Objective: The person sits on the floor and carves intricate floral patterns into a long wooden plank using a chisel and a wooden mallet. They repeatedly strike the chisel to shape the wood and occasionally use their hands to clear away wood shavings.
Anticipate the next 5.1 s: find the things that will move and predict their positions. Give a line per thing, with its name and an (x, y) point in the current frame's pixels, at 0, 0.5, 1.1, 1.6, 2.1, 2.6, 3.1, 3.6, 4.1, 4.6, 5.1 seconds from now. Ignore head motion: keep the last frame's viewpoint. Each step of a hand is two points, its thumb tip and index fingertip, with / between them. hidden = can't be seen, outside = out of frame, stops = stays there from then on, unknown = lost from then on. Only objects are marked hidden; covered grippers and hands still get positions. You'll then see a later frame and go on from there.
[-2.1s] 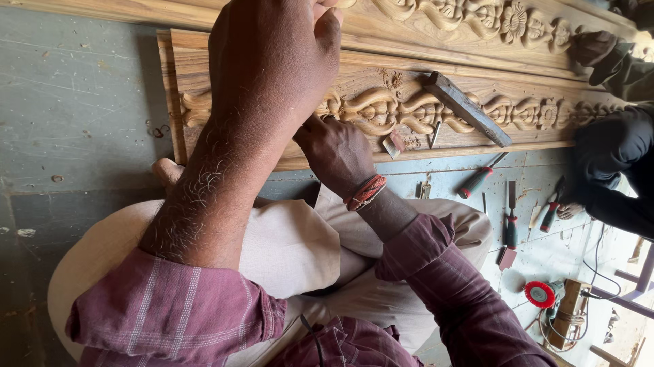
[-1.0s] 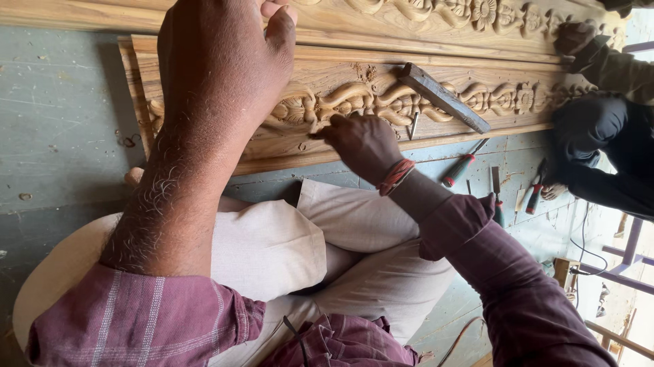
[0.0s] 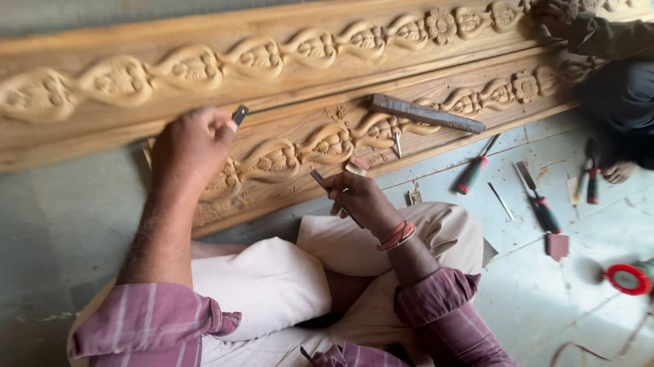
black flat blade with tape wrap: (238, 117) (220, 153) (220, 153) (248, 124) (239, 122) (233, 136) (231, 131) (236, 130) (227, 132) (237, 123) (240, 131)
flat steel chisel without handle: (326, 186) (364, 158) (396, 153) (420, 146) (395, 161) stops
left hand: (232, 129)/(224, 122) (294, 225)/(286, 178) (283, 176)/(271, 162) (255, 138)/(243, 128) (246, 133)/(235, 120) (240, 161)/(223, 150) (242, 153)/(230, 162) (239, 155)/(228, 161) (237, 155)/(224, 161) (236, 153)/(228, 159) (237, 153)/(230, 159)
right hand: (336, 190)/(327, 180) (367, 168)/(359, 143) (389, 150)/(397, 152) (378, 168)/(390, 146) (347, 157)/(346, 159) (286, 147)/(283, 141) (277, 144)/(278, 142) (272, 144)/(271, 143) (269, 146)/(267, 141) (268, 148)/(266, 142) (260, 161)/(256, 153)

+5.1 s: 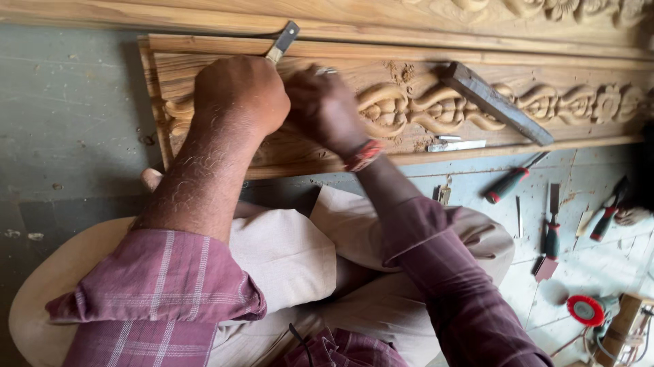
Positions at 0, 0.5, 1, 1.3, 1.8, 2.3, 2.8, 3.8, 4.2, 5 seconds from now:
black flat blade with tape wrap: (275, 53) (266, 30) (284, 27) (279, 25) (273, 16) (276, 18) (278, 26) (244, 58) stops
left hand: (264, 85)/(251, 89) (264, 70)/(250, 66) (266, 69)/(259, 67) (267, 69)/(257, 68) (279, 66)/(267, 70) (276, 65)/(266, 64) (263, 72)/(250, 74) (366, 135)/(354, 122) (319, 126)/(312, 117) (330, 122)/(320, 119)
right hand: (291, 103)/(289, 90) (281, 114)/(282, 95) (314, 123)/(319, 120) (308, 129)/(308, 122) (279, 132)/(274, 124) (280, 138)/(277, 129) (302, 139)/(295, 133) (391, 119)/(388, 115) (456, 111)/(451, 105) (469, 118)/(461, 115)

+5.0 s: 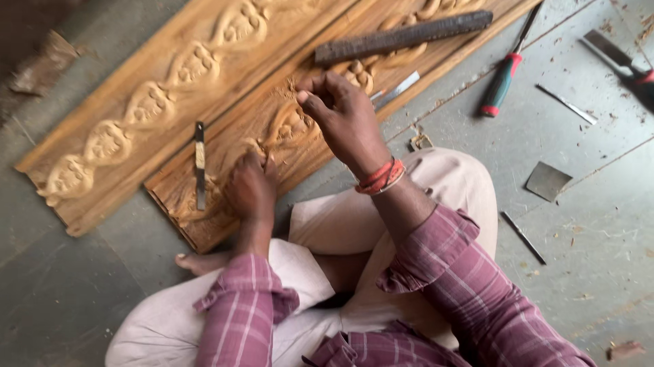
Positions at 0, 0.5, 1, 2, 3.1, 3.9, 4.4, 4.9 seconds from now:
small folded sandpaper piece: hidden (254, 169) hidden hidden hidden hidden (232, 183) (249, 176)
left hand: (273, 163)/(262, 167) (270, 172)/(252, 171) (274, 177)/(256, 169) (253, 192)/(237, 182) (262, 182)/(263, 175) (272, 175)/(260, 173) (236, 183)/(217, 162) (123, 157)/(121, 146)
right hand: (304, 98)/(306, 98) (296, 104)/(298, 103) (296, 114)/(299, 111) (282, 128)/(287, 122) (275, 135)/(281, 129) (274, 138)/(279, 132) (243, 194)/(218, 159) (249, 179)/(250, 167)

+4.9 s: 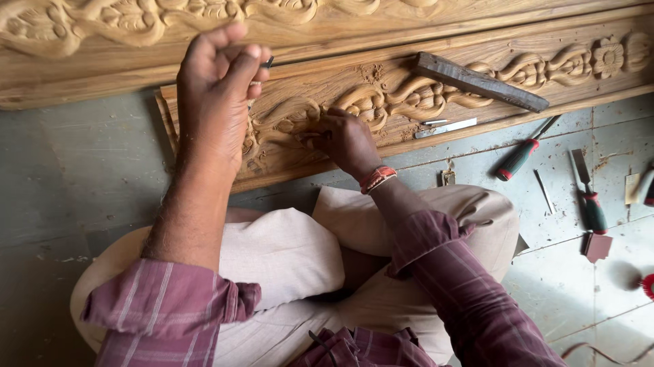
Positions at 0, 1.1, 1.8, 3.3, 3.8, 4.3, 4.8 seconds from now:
left hand: (253, 49)/(243, 32) (248, 38)/(247, 33) (230, 30)/(236, 32) (219, 22)/(230, 30) (221, 30)/(237, 40) (215, 17)/(228, 55) (198, 12)/(219, 50)
right hand: (308, 141)/(316, 131) (291, 144)/(302, 135) (299, 142)/(307, 143) (294, 150)/(303, 138) (295, 152)/(300, 143) (313, 133)/(316, 135) (287, 139)/(281, 114)

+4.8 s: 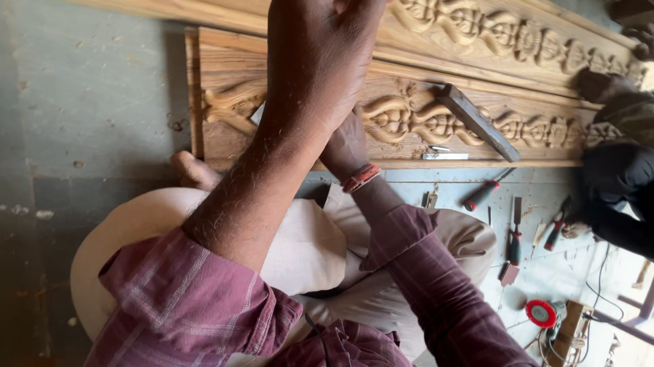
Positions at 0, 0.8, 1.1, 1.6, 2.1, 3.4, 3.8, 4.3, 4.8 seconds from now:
left hand: outside/(364, 18) outside/(383, 16) outside/(374, 20) outside/(372, 25) outside/(372, 25) outside/(399, 15) (394, 5)/(396, 3) (389, 14)/(390, 9) (398, 16)/(402, 20)
right hand: (316, 122)/(321, 94) (316, 110)/(321, 72) (316, 112)/(322, 73) (318, 113)/(324, 79) (325, 112)/(324, 84) (375, 118)/(368, 114) (351, 136)/(345, 133) (351, 115)/(343, 108) (330, 123)/(326, 111)

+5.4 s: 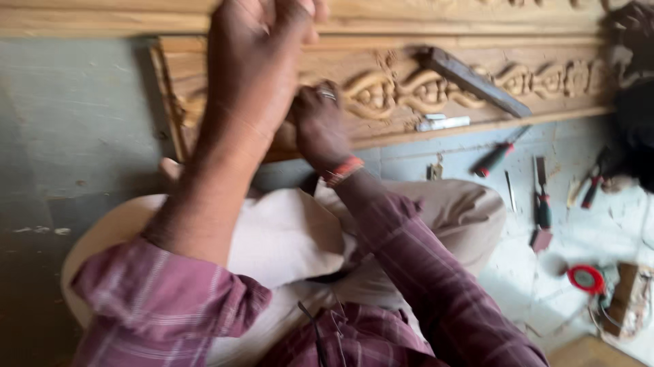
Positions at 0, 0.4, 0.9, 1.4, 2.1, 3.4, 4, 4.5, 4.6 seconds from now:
left hand: outside (295, 18)/(298, 22) (296, 13)/(300, 7) (293, 25)/(293, 8) (457, 238)/(452, 227) outside/(417, 366) outside/(506, 332) (597, 219)/(593, 164) (559, 211)/(546, 164)
right hand: (284, 113)/(279, 106) (347, 102)/(341, 100) (310, 125)/(297, 117) (465, 132)/(464, 119) (467, 254)/(468, 245) (424, 354)/(427, 340) (393, 304)/(414, 296) (373, 308)/(400, 292) (374, 308)/(400, 293)

